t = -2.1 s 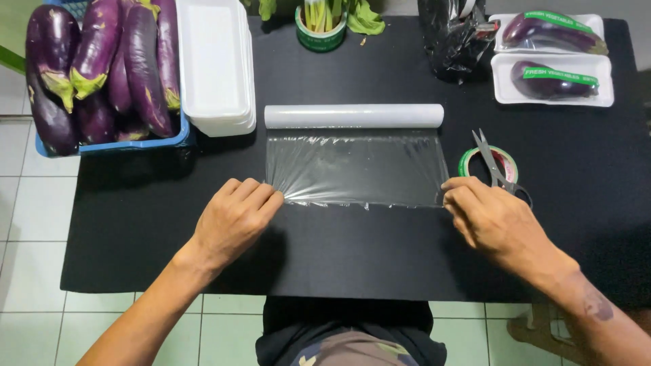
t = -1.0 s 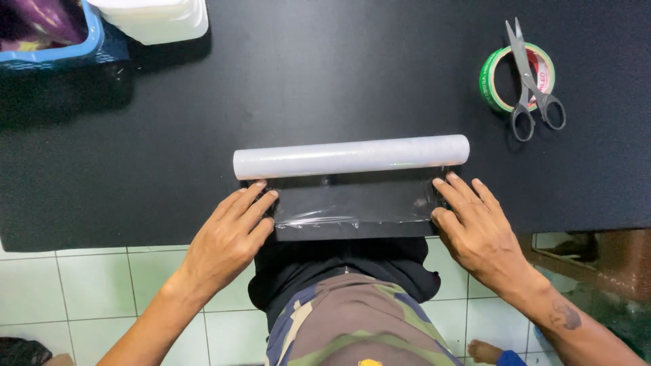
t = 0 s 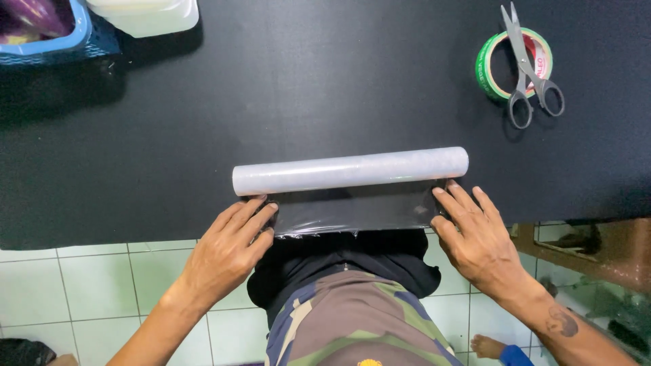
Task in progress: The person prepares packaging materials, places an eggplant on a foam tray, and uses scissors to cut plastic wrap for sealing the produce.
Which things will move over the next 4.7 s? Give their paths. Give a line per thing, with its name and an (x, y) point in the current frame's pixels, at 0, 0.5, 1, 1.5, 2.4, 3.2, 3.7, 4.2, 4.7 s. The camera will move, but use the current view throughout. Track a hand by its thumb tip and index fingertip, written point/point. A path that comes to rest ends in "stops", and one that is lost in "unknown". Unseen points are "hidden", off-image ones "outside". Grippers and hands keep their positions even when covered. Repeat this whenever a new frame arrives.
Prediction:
roll of clear plastic wrap: (351, 171) (351, 174) (348, 168) (344, 119) (343, 92) (333, 21) (336, 25) outside outside
left hand: (268, 231)/(268, 231) (242, 256)/(262, 236) (375, 268)/(379, 225) (361, 275)/(403, 223) (360, 210)/(376, 153) (352, 202)/(385, 137) (350, 150)/(377, 84) (346, 148)/(367, 88) (346, 148)/(371, 76)
right hand: (435, 223)/(438, 220) (446, 256)/(441, 234) (372, 231)/(369, 188) (325, 119)/(344, 63) (314, 59)/(336, 15) outside outside outside outside

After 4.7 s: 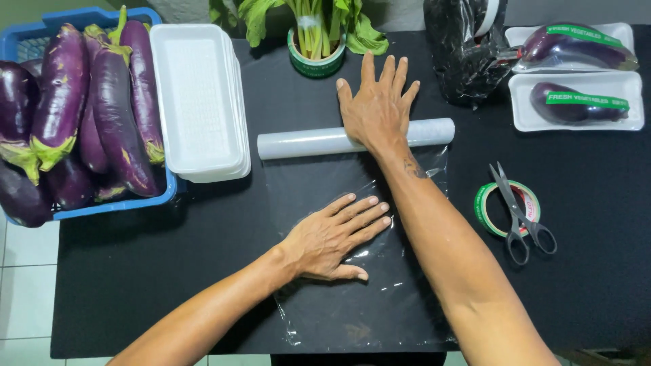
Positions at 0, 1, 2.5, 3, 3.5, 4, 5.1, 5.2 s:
roll of clear plastic wrap: (355, 139) (351, 99) (349, 73) (351, 81) (351, 82) (352, 82) (358, 103) (359, 105)
left hand: (369, 280)/(389, 220) (364, 229)/(379, 174) (364, 183)/(369, 125) (359, 169)/(356, 129) (344, 149)/(319, 108) (350, 156)/(316, 108) (327, 243)/(304, 197) (322, 247)/(299, 203)
right hand: (342, 82)/(371, 53) (366, 38)/(393, 5) (345, 33)/outside (348, 117)/(344, 103) (347, 123)/(349, 99) (364, 118)/(393, 97) (411, 232)/(426, 192) (420, 240)/(435, 204)

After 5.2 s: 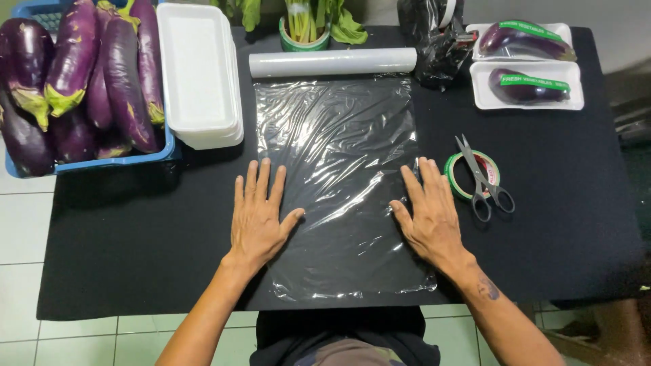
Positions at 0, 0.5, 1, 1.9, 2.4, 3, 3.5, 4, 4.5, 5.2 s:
roll of clear plastic wrap: (333, 63) (323, 79) (323, 79) (330, 177) (337, 174) (331, 58) stops
left hand: (303, 210)/(283, 169) (265, 260)/(242, 219) (266, 295)/(254, 289) (247, 295)/(251, 299) (251, 306)/(247, 303) (272, 298)/(250, 262) (287, 260)/(271, 226) (255, 180)/(236, 150) (199, 125)/(210, 123) (215, 127)/(212, 127)
right hand: (391, 200)/(404, 168) (452, 183)/(480, 155) (350, 260)/(347, 224) (286, 285)/(265, 255) (292, 283)/(271, 253) (423, 284)/(442, 246) (427, 281)/(437, 245) (359, 195)/(349, 168) (306, 195)/(292, 168) (286, 174)/(279, 161)

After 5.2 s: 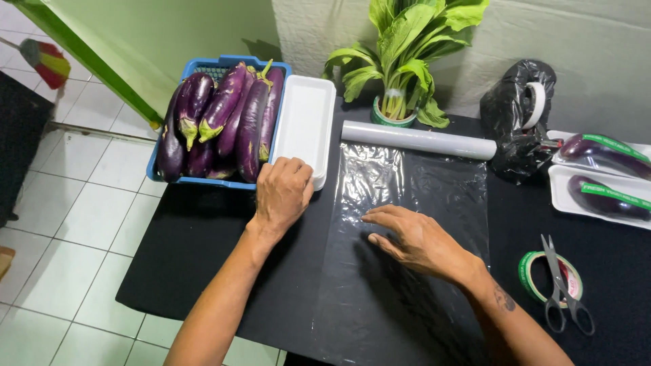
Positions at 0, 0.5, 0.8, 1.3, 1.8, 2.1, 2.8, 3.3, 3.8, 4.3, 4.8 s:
white foam tray: (304, 127) (305, 128) (299, 119) (403, 191) (424, 178) (413, 184) (386, 194) (373, 200) (370, 206) (368, 230) (367, 257)
long purple eggplant: (251, 129) (251, 129) (251, 129) (251, 129) (252, 119) (273, 132) (367, 175) (368, 184) (360, 189) (386, 204) (362, 249)
left hand: (308, 179)/(306, 178) (308, 173)/(303, 180) (308, 150)/(303, 153) (391, 265)/(399, 258) (266, 144)/(237, 114) (276, 144)/(257, 121) (375, 197)/(361, 169) (376, 201)/(360, 164) (375, 206)/(350, 180) (367, 226)/(386, 184) (353, 254)/(401, 246)
right hand: (369, 236)/(362, 222) (376, 232)/(367, 216) (393, 230)/(379, 212) (403, 204)/(385, 191) (407, 192)/(409, 193) (391, 197)/(397, 200) (396, 189)/(380, 207) (391, 200)/(373, 209) (386, 207)/(373, 219) (388, 232)/(382, 241) (396, 238)/(362, 237)

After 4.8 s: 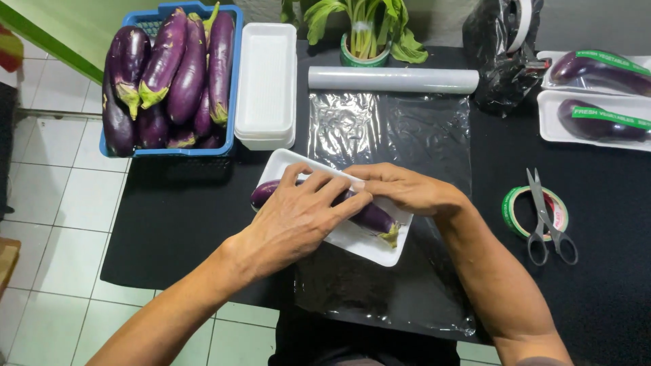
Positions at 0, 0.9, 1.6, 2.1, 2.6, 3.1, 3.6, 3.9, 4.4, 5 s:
white foam tray: (334, 207) (332, 231) (314, 227) (234, 227) (234, 224) (238, 222) (241, 221) (239, 222) (271, 224) (386, 208)
long purple eggplant: (328, 200) (338, 219) (319, 199) (233, 210) (234, 206) (234, 209) (236, 208) (235, 209) (268, 214) (389, 197)
left hand: (320, 206)/(367, 192) (329, 230)/(335, 201) (318, 218)/(320, 212) (236, 223)/(242, 186) (246, 218)/(238, 199) (268, 241)/(238, 190) (261, 247)/(230, 194) (259, 247)/(229, 196) (275, 255)/(271, 200) (381, 236)/(395, 180)
right hand: (358, 184)/(327, 187) (335, 193)/(311, 203) (322, 182)/(315, 160) (328, 296)/(326, 289) (308, 287)/(311, 279) (323, 281)/(325, 275) (290, 302)/(300, 304) (304, 297)/(310, 301) (334, 304)/(336, 302) (310, 308)/(322, 305)

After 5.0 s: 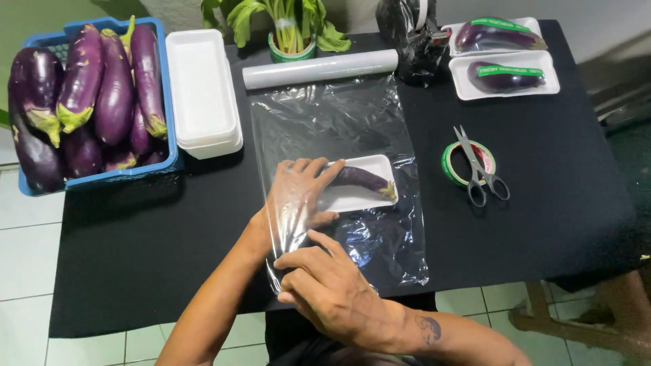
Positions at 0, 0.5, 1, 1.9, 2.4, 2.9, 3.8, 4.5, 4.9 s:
left hand: (341, 217)/(342, 161) (255, 222)/(265, 205) (281, 211)/(280, 203) (281, 215)/(285, 222) (280, 211)/(282, 216) (282, 234)/(284, 237) (266, 250)/(273, 253) (276, 249)/(277, 250) (267, 250)/(269, 251)
right hand: (279, 291)/(292, 287) (274, 290)/(288, 293) (326, 306)/(330, 298) (419, 187)/(417, 194) (420, 187)/(418, 193) (426, 212)/(421, 209) (439, 223)/(432, 227) (438, 219)/(432, 224) (443, 221)/(441, 225)

